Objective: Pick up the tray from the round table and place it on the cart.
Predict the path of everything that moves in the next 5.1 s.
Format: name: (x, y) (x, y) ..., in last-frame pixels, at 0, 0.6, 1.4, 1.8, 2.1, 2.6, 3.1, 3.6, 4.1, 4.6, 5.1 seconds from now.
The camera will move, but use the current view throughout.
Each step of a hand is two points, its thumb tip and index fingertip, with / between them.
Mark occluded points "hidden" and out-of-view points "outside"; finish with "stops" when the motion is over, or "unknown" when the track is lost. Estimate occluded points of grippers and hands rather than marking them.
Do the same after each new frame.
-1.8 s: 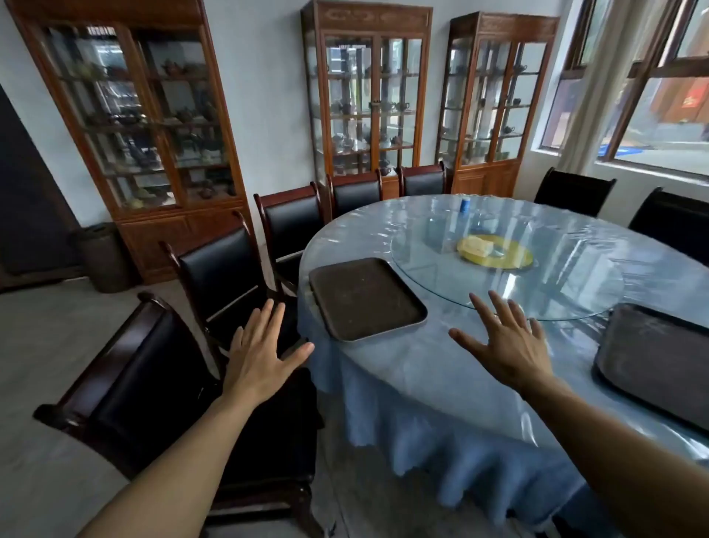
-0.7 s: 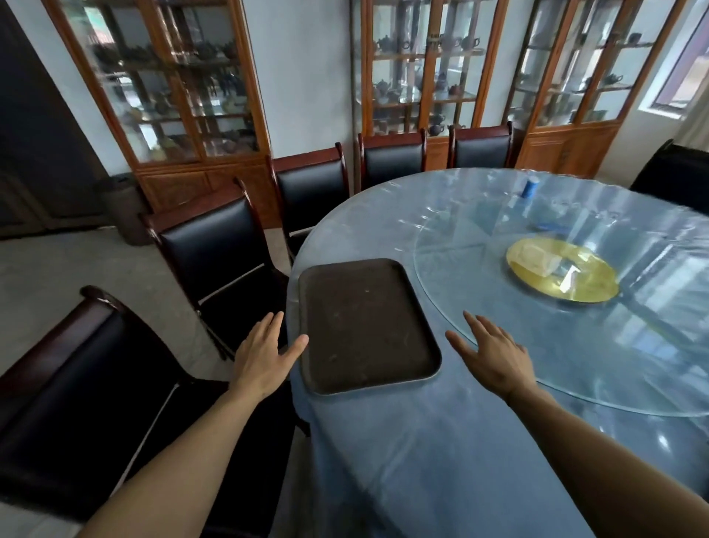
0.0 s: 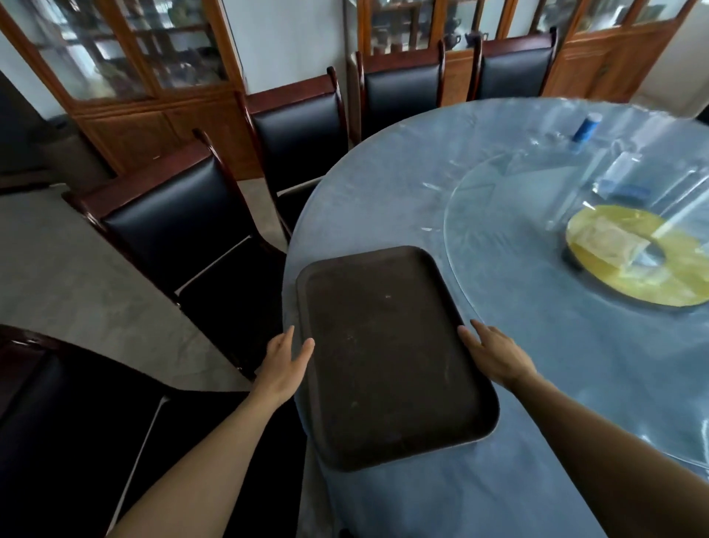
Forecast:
dark brown tray: (391, 351) (389, 348) (418, 340) (567, 393) outside outside hidden hidden hidden hidden hidden
left hand: (310, 337)/(290, 326) (299, 311)/(305, 332) (324, 269)/(328, 298) (475, 267)/(470, 305) (689, 342)/(658, 385) outside unknown
right hand: (460, 326)/(470, 324) (440, 311)/(460, 312) (503, 286)/(490, 312) outside outside unknown

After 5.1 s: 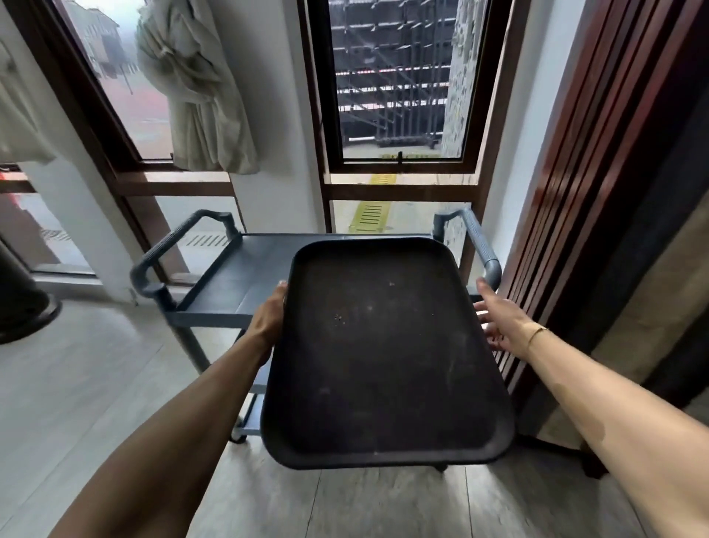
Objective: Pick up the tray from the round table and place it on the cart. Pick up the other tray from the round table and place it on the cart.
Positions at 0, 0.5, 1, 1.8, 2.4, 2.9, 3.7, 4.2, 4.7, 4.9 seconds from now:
dark brown tray: (384, 343) (400, 263) (378, 247) (378, 260) (384, 269) (384, 272) (381, 253) (381, 253) hidden hidden
left hand: (287, 277)/(303, 302) (319, 230)/(329, 252) (319, 220)/(324, 240) (331, 239)/(336, 257) (335, 248)/(339, 266) (336, 251)/(337, 270) (377, 225)/(373, 219) (515, 251)/(520, 231) outside outside
right hand: (476, 274)/(464, 310) (465, 220)/(457, 251) (438, 215)/(431, 245) (431, 235)/(427, 262) (432, 246)/(432, 271) (435, 254)/(442, 273) (437, 226)/(446, 223) (604, 293)/(638, 284) outside unknown

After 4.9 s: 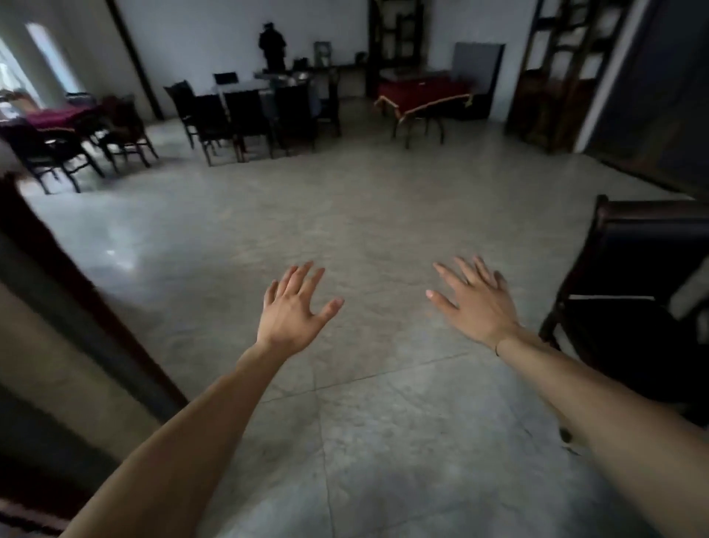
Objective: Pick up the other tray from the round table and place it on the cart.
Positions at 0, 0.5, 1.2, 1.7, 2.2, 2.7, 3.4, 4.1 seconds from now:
left hand: (340, 297)/(322, 266) (665, 328)/(654, 289) outside outside unknown
right hand: (432, 289)/(439, 262) outside outside unknown

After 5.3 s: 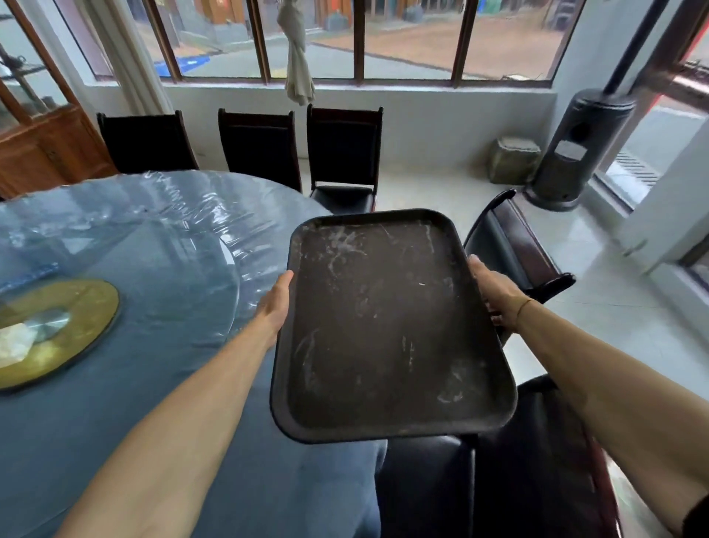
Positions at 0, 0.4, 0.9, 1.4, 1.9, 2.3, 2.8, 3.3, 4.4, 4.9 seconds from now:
dark brown tray with white scuffs: (387, 317) (506, 328) outside outside outside outside outside outside outside outside
left hand: (295, 269)/(299, 290) (412, 250)/(410, 274) (681, 300)/(633, 321) outside outside outside outside outside outside outside
right hand: (477, 252)/(469, 282) (668, 278)/(629, 312) outside outside unknown

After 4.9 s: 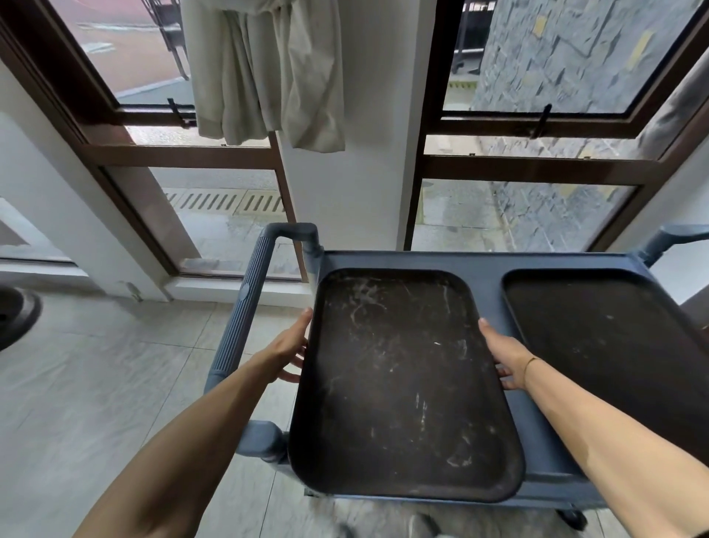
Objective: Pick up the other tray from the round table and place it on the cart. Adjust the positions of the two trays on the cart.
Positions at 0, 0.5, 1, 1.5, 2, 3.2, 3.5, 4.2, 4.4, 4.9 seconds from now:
left hand: (310, 309)/(320, 354) (322, 320)/(321, 351) (318, 324)/(314, 347) (343, 322)/(335, 323) (502, 360)/(481, 346) (665, 513)/(648, 497) (657, 499)/(645, 491) (637, 474)/(620, 463) (640, 480)/(620, 461) (626, 477)/(619, 459)
right hand: (479, 318)/(472, 351) (479, 323)/(477, 348) (477, 327)/(478, 350) (480, 343)/(490, 345) (605, 377)/(604, 360) outside outside outside/(706, 468) outside/(703, 465) outside/(708, 472)

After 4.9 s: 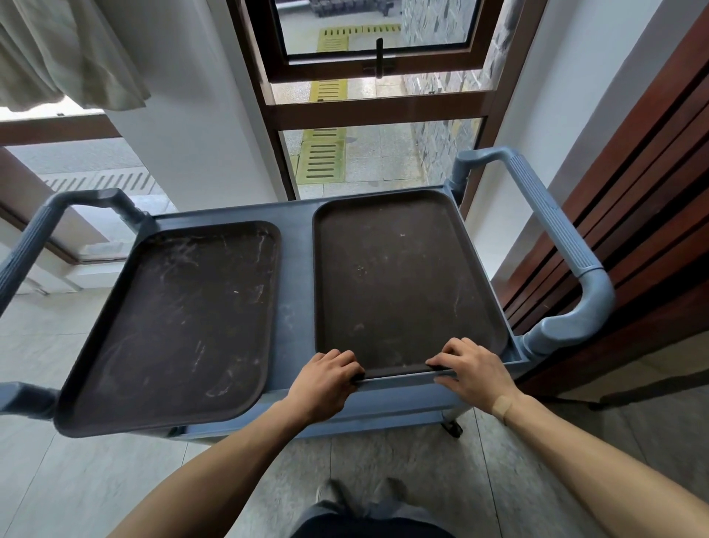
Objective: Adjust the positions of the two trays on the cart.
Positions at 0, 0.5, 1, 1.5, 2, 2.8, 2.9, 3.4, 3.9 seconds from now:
dark brown tray with white scuffs: (183, 321) (183, 321) (183, 321) (183, 321) (173, 322) (175, 301) (177, 301) (177, 302) (172, 303)
left hand: (359, 380)/(364, 367) (364, 394)/(363, 366) (278, 379)/(279, 357) (156, 390)/(167, 368) (115, 423)/(132, 406) (128, 393)/(134, 394) (131, 393)/(138, 393) (120, 410)/(136, 391) (120, 404)/(138, 393)
right hand: (437, 382)/(433, 365) (416, 358)/(438, 370) (331, 352)/(339, 337) (212, 375)/(223, 350) (171, 428)/(177, 411) (186, 390)/(193, 384) (187, 387)/(196, 383) (203, 402)/(200, 383) (205, 400)/(197, 386)

